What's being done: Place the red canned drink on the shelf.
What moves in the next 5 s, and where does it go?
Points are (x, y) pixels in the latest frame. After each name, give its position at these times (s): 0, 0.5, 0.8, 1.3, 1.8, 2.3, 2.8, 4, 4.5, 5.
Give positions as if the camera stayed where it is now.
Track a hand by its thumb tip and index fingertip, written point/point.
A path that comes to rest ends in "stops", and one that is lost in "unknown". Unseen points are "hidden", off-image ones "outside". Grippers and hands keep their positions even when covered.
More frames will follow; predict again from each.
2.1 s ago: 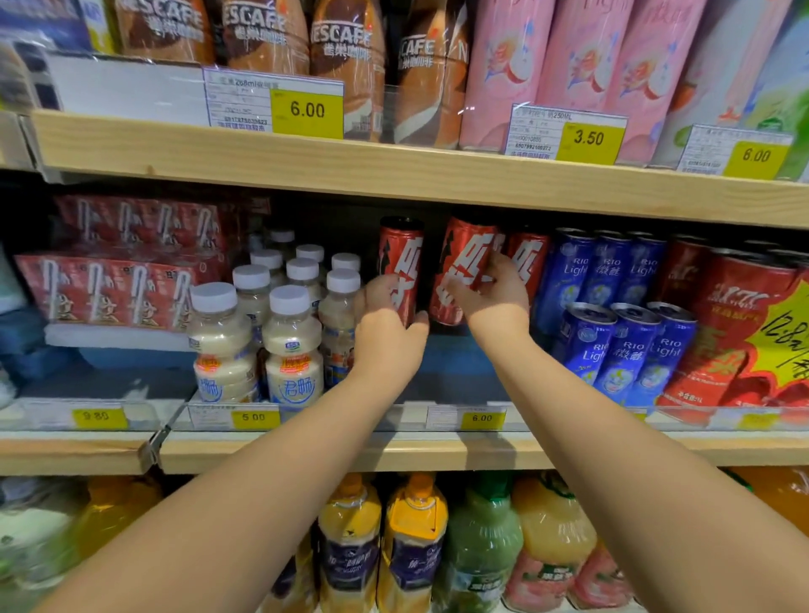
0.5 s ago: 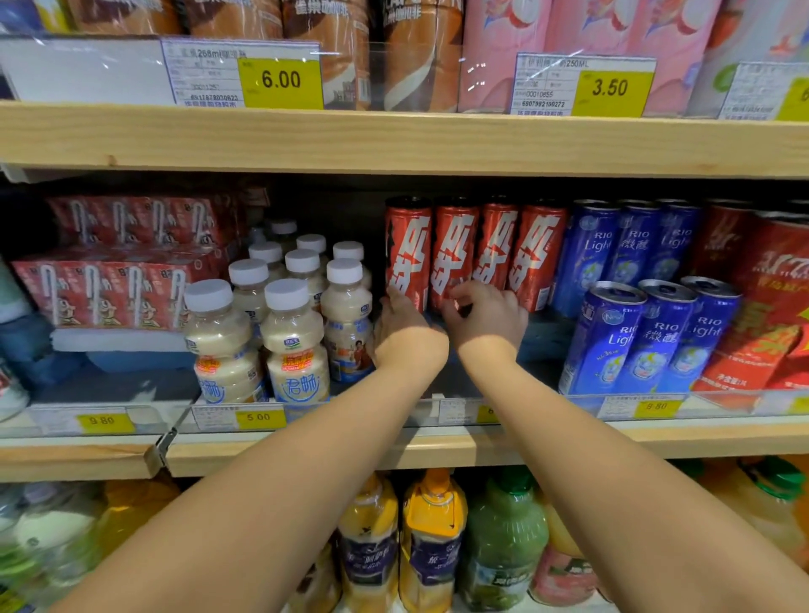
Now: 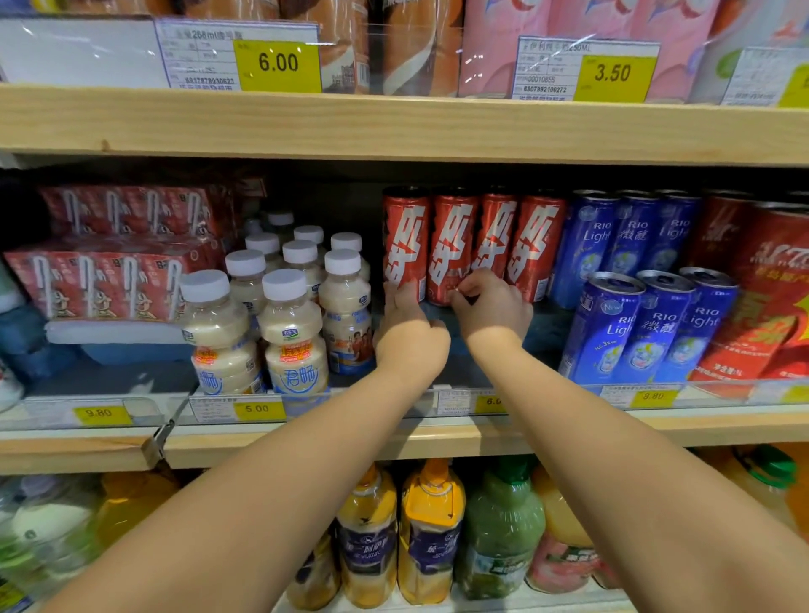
red drink can: hidden hidden outside outside outside outside (431, 413) (393, 336) (392, 332) (405, 332)
red drink can: hidden hidden outside outside outside outside (567, 551) (527, 371) (464, 336) (459, 329)
left hand: (433, 319)/(409, 276) (433, 348)/(448, 328) (475, 549)/(481, 532) outside outside outside/(467, 602) (479, 400)/(443, 366) (423, 322)/(378, 268) (398, 331)/(373, 282) (415, 357)/(375, 298)
right hand: (456, 289)/(460, 288) (485, 331)/(491, 317) (540, 539)/(550, 527) outside outside outside (543, 473)/(565, 432) (519, 338)/(551, 304) (442, 306)/(473, 274) (449, 353)/(474, 315)

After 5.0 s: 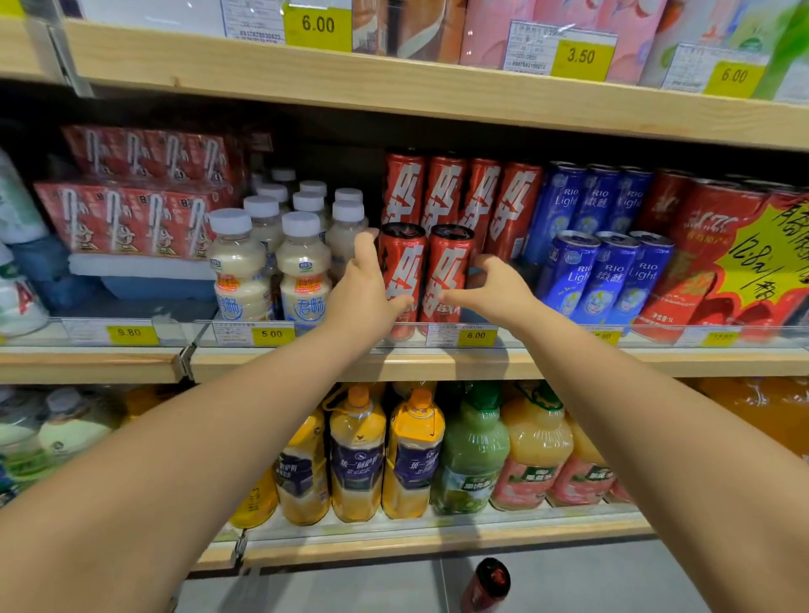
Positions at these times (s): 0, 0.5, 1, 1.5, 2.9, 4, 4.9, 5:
red drink can: (399, 278) (399, 273) (373, 247) stops
red drink can: (446, 276) (443, 273) (446, 306) stops
red drink can: (487, 585) (487, 585) (487, 585) (491, 589) (469, 525) (510, 254) (488, 281) (488, 282)
red drink can: outside outside outside outside (574, 575) (629, 271) (591, 281) (587, 276)
left hand: (409, 294)/(378, 241) (409, 300)/(374, 263) (457, 462)/(456, 453) (506, 597)/(490, 575) (476, 501)/(463, 489) (536, 276)/(525, 215) (500, 251)/(495, 225) (498, 250)/(495, 227)
right hand: (438, 293)/(459, 264) (435, 299)/(454, 273) (531, 476)/(546, 470) outside (545, 542)/(576, 536) (570, 265)/(613, 254) (558, 269)/(588, 264) (555, 265)/(586, 260)

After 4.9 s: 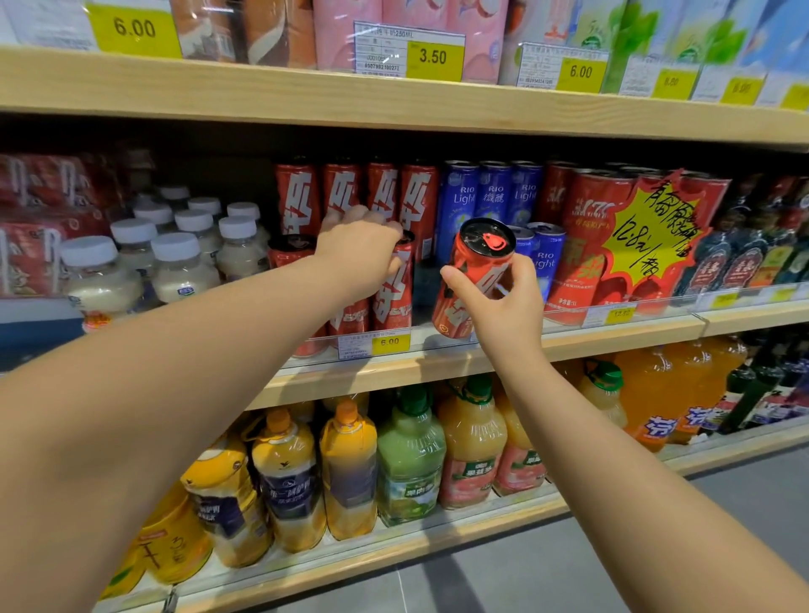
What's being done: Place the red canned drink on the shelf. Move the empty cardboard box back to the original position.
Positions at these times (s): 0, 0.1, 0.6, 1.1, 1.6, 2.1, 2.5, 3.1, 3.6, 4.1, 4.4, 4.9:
red drink can: (394, 286) (394, 287) (388, 309) (388, 309) (389, 287) (389, 286) (381, 284) hidden hidden hidden hidden hidden
red drink can: (470, 278) (468, 274) (435, 272) (431, 286) (430, 279) (430, 281) (427, 275) hidden hidden hidden hidden hidden
left hand: (400, 254)/(394, 228) (398, 254)/(395, 230) (457, 265)/(449, 246) (433, 244)/(439, 231) (401, 254)/(393, 223) (406, 261)/(393, 224) (345, 287)/(351, 272) outside outside outside outside outside
right hand: (447, 269)/(480, 260) (445, 265)/(478, 256) (417, 279)/(446, 269) (431, 305)/(451, 282) (426, 314)/(432, 312) (436, 305)/(446, 308) (392, 329)/(398, 324) (209, 569)/(222, 560) outside outside outside outside

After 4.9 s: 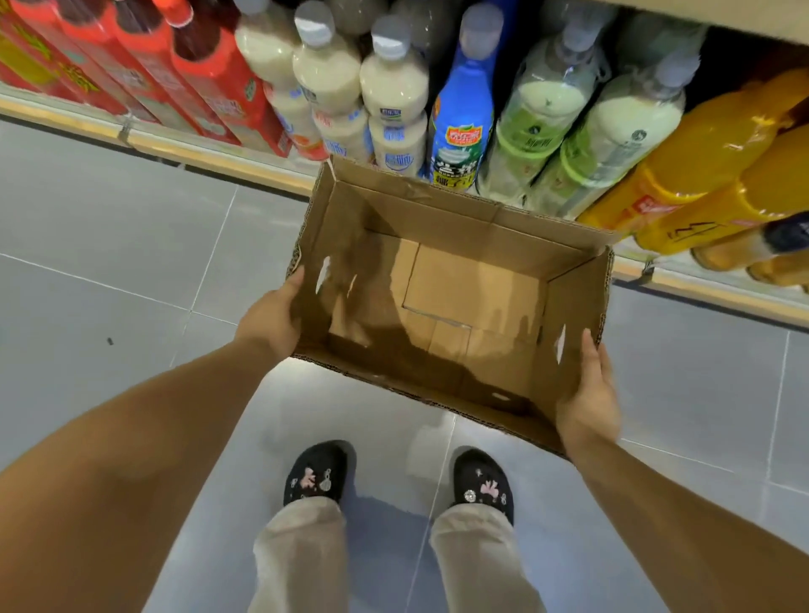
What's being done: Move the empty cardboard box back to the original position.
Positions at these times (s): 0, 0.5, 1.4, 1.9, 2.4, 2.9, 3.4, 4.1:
empty cardboard box: (449, 303) (431, 337) outside outside outside outside outside outside
left hand: (290, 313)/(297, 265) (276, 256)/(280, 210) outside outside outside outside outside outside
right hand: (575, 394)/(590, 330) (589, 457)/(614, 415) outside outside outside unknown

